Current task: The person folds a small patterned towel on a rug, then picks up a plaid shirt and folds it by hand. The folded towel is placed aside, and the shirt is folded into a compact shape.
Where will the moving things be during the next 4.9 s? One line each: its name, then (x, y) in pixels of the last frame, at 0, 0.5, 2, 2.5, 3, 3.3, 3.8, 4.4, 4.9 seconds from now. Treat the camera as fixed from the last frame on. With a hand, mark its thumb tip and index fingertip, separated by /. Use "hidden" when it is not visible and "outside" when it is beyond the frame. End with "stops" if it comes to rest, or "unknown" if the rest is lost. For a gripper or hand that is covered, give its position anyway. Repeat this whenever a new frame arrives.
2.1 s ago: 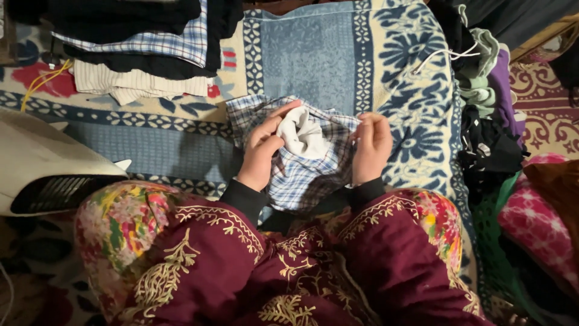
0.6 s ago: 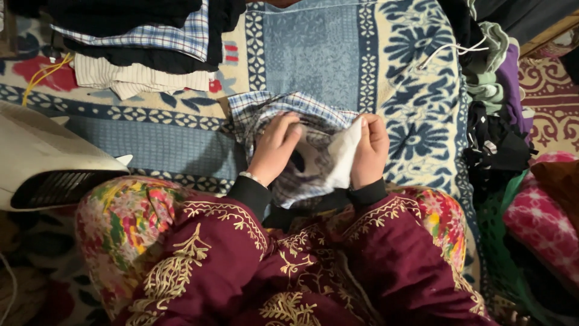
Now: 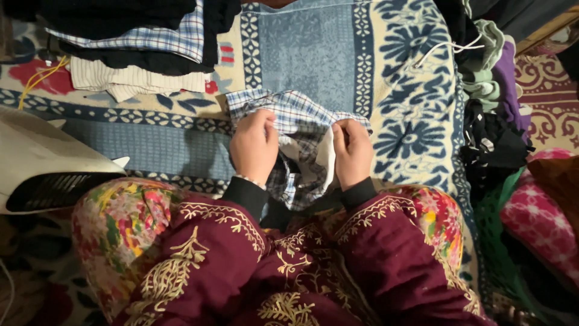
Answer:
left hand: (270, 124)/(275, 120) (319, 156)/(311, 161) (285, 129)/(290, 122) (310, 149)/(311, 130) (299, 151)/(302, 144) (285, 149)/(290, 142) (313, 145)/(311, 134) (290, 132)/(295, 134) (281, 133)/(291, 135)
right hand: (335, 127)/(334, 129) (316, 133)/(317, 132) (314, 141)/(314, 139) (331, 133)/(328, 131) (343, 126)/(339, 124) (346, 127)/(341, 124) (312, 142)/(311, 134) (309, 144)/(314, 123) (319, 141)/(320, 135)

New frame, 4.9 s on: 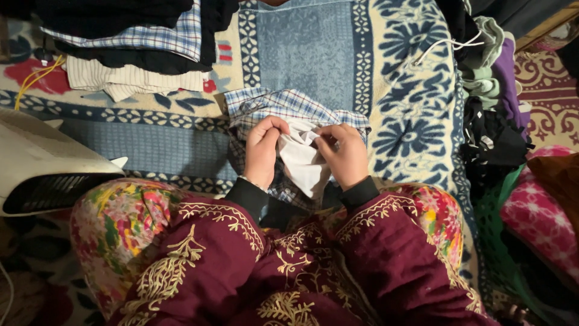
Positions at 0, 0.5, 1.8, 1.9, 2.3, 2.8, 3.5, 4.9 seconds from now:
left hand: (279, 132)/(290, 134) (282, 132)/(290, 133) (272, 119)/(277, 118) (270, 118)/(275, 118) (292, 124)/(294, 120) (306, 143)/(306, 131) (293, 130)/(293, 127) (288, 122)/(289, 115)
right hand: (318, 140)/(319, 134) (329, 128)/(327, 126) (304, 151)/(308, 142) (311, 146)/(315, 140) (334, 136)/(321, 122) (330, 126)/(325, 125) (343, 119)/(336, 120) (312, 139)/(315, 134)

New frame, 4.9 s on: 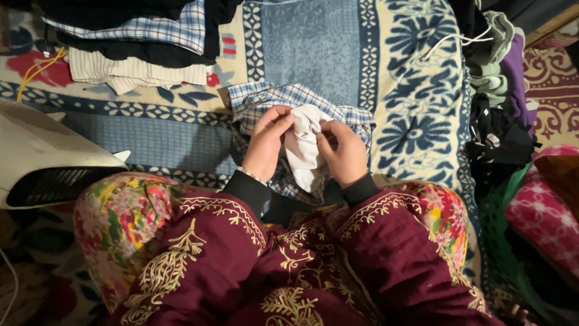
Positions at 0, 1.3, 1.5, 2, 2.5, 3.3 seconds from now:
left hand: (295, 119)/(296, 111) (286, 139)/(295, 126) (276, 124)/(285, 111) (308, 133)/(316, 130) (299, 137)/(299, 138) (303, 140)/(300, 138)
right hand: (318, 136)/(321, 131) (355, 119)/(350, 118) (347, 120)/(342, 120) (336, 123)/(331, 125) (315, 140)/(315, 130) (309, 146)/(309, 137)

